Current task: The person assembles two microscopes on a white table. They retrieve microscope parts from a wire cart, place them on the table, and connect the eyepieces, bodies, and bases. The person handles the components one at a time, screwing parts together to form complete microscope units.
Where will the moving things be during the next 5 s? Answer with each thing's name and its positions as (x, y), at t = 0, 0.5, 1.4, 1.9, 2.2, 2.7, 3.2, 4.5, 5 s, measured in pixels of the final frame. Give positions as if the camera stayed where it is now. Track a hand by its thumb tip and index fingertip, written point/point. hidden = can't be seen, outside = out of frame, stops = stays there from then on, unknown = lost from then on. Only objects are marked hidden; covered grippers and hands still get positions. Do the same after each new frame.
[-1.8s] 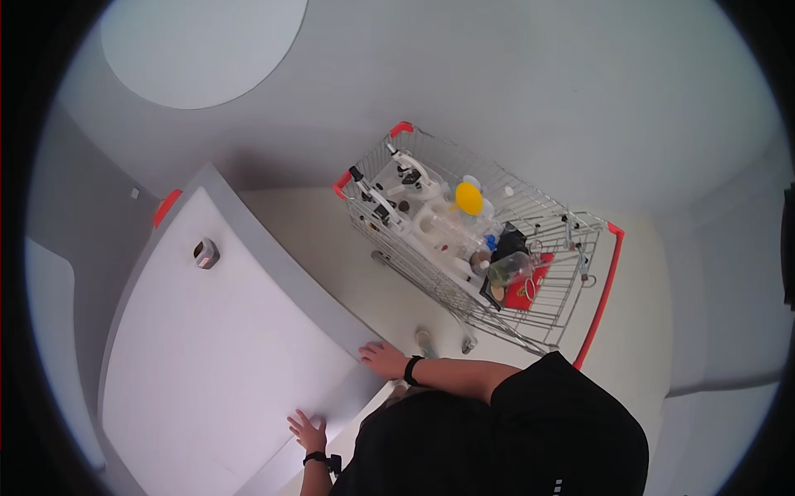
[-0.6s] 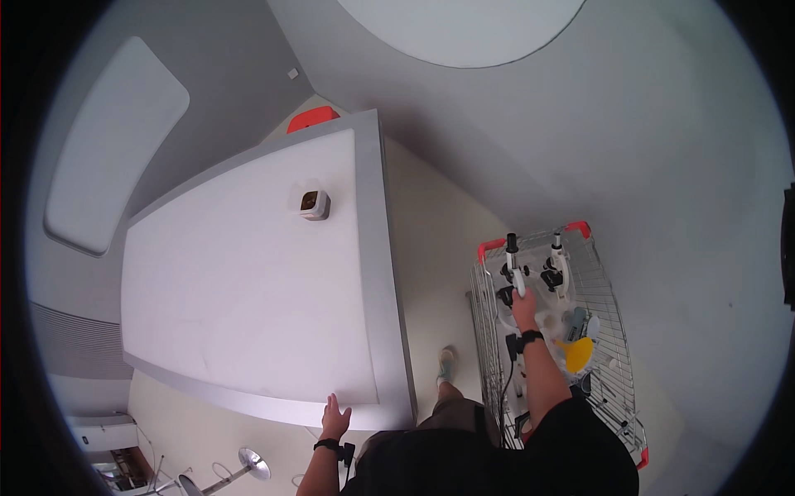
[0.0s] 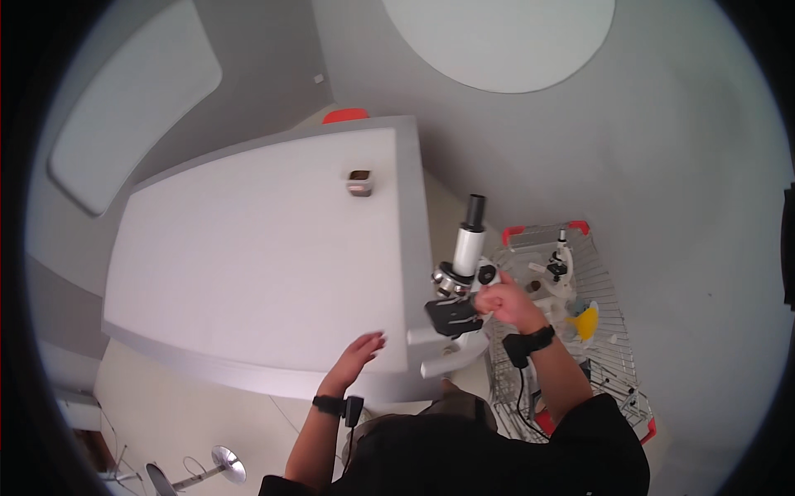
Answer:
white microscope with black focus knobs: (465, 293) (258, 381) (186, 334) (174, 314) (172, 309) (172, 305) (189, 319) (185, 311) (181, 278)
left hand: (375, 338)/(382, 333) (233, 395)/(242, 373) (161, 332)/(177, 325) (162, 325)/(164, 308) (161, 323)/(161, 306) (160, 305)/(155, 302) (178, 325)/(181, 306) (189, 317)/(184, 299) (177, 273)/(175, 265)
right hand: (485, 293)/(477, 281) (274, 369)/(278, 363) (196, 324)/(200, 319) (187, 310)/(187, 306) (183, 306)/(184, 302) (187, 304)/(187, 299) (201, 315)/(200, 311) (263, 336)/(268, 330) (308, 361)/(317, 354)

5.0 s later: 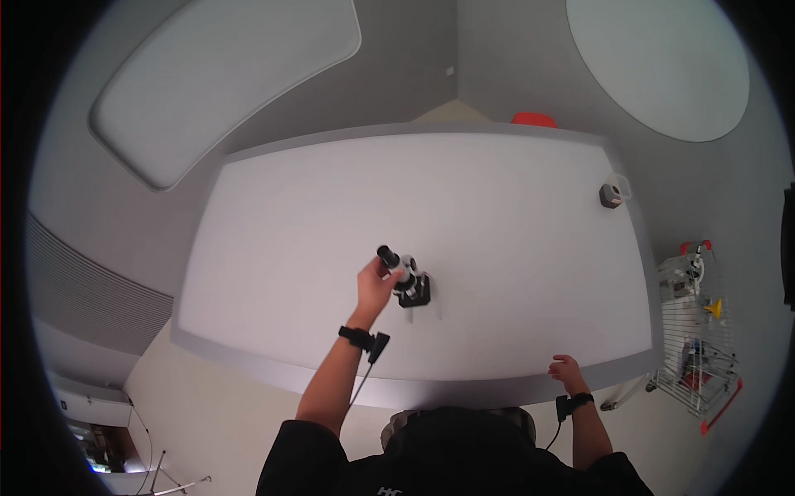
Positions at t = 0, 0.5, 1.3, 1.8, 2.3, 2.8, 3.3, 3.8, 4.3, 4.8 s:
white microscope with black focus knobs: (409, 279) (383, 236) (367, 230) stops
white microscope with light focus knobs: (694, 268) (694, 268) (694, 268) (694, 268) (694, 268) (689, 270) (716, 255) (681, 330) (591, 339) (535, 308)
left hand: (400, 272)/(392, 260) (378, 224)/(370, 219) (454, 342)/(442, 328) (582, 361)/(580, 337) (606, 364)/(600, 331) (606, 367)/(593, 339) (619, 355)/(600, 336) (562, 430)/(550, 423) (479, 495)/(471, 495) (451, 439)/(442, 438)
right hand: (553, 364)/(554, 356) (583, 410)/(586, 403) (621, 417)/(620, 420) (663, 390)/(663, 387) (688, 309)/(687, 304) (686, 278)/(686, 279) (711, 270)/(712, 268) (676, 307)/(675, 303) (576, 307)/(574, 302) (517, 288)/(514, 282)

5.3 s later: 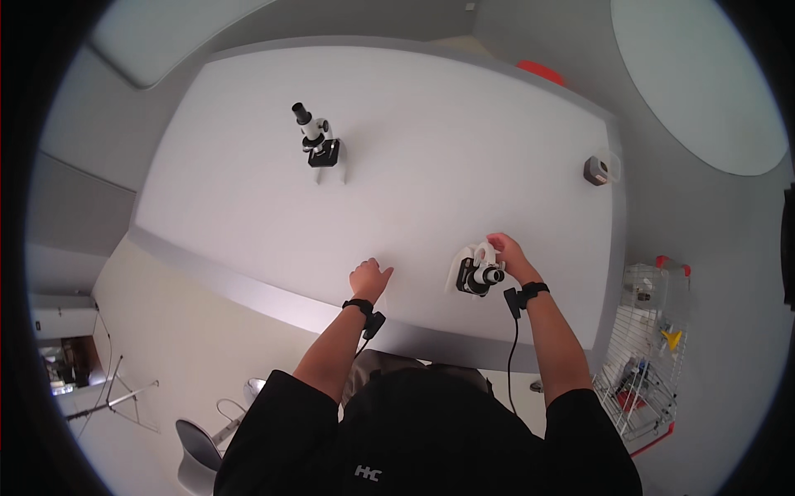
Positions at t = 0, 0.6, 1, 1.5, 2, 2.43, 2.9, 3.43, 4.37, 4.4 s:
clear plastic dropper: (402, 286) (434, 292) (594, 418) (649, 404) (678, 375) (674, 370) (675, 367) (664, 355) hidden hidden
left hand: (389, 270)/(376, 268) (430, 290)/(428, 285) (581, 404)/(585, 401) (635, 396)/(637, 393) (664, 374)/(669, 369) (664, 370)/(668, 367) (670, 345)/(671, 342) (663, 349)/(665, 346) (430, 413)/(425, 411) (424, 413)/(420, 410)
right hand: (484, 253)/(486, 239) (554, 351)/(557, 344) (611, 414)/(619, 404) (645, 406)/(649, 399) (674, 376)/(677, 374) (668, 375)/(667, 372) (671, 370)/(672, 369) (661, 358)/(661, 359) (543, 333)/(543, 314) (539, 330)/(540, 310)

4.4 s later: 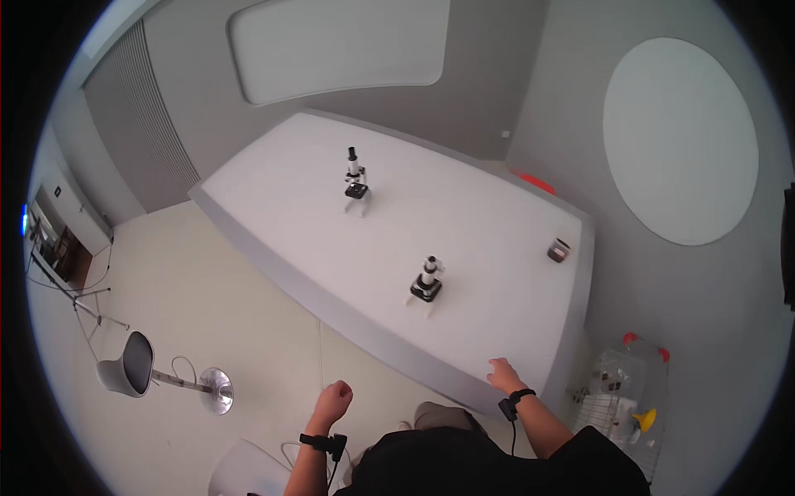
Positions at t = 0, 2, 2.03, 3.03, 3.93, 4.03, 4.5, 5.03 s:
white microscope with black focus knobs: (356, 182) (377, 190) (376, 188) (380, 205) stops
left hand: (351, 393)/(348, 392) (369, 187)/(379, 188) (370, 184)/(381, 184) (373, 204)/(379, 202) (375, 197)/(374, 201) (374, 197)/(374, 201) (374, 194)/(375, 200) (371, 201)/(375, 192)
right hand: (487, 376)/(492, 360) (432, 389)/(449, 388) (442, 379)/(457, 378) (396, 210)/(398, 202) (393, 205)/(394, 200) (393, 205)/(394, 200) (392, 205)/(395, 198) (371, 198)/(379, 188)

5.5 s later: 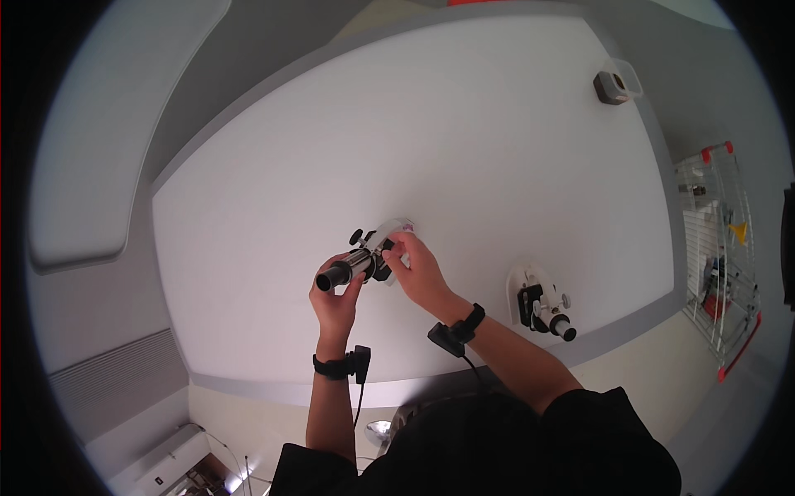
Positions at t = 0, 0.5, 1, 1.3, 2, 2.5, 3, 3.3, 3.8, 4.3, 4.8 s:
right hand: (384, 255)/(393, 239) (378, 257)/(384, 251) (377, 266)/(385, 253) (378, 266)/(385, 254) (376, 265)/(386, 252) (379, 256)/(384, 252) (382, 266)/(390, 259) (380, 264)/(390, 253) (389, 287)/(390, 279) (380, 262)/(394, 252) (382, 267)/(387, 255)

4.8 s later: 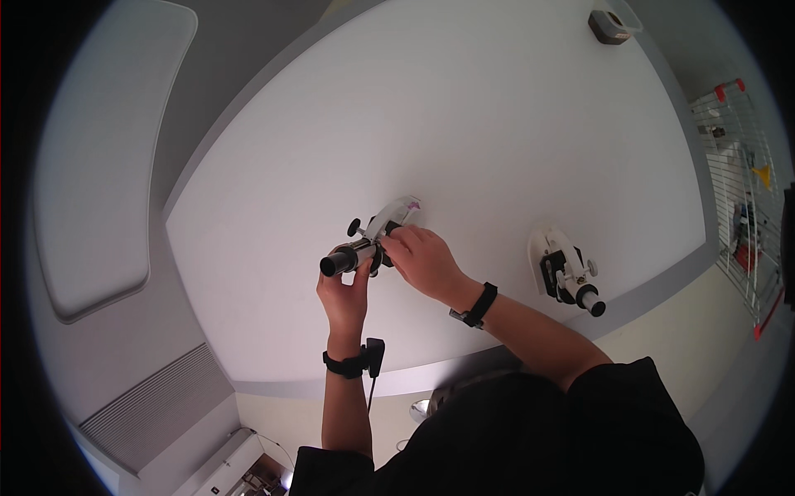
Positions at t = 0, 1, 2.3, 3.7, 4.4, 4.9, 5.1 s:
left hand: (369, 260)/(349, 246) (364, 252)/(346, 244) (367, 249)/(352, 235) (368, 266)/(345, 252) (372, 270)/(344, 254) (361, 268)/(335, 252) (355, 270)/(329, 253)

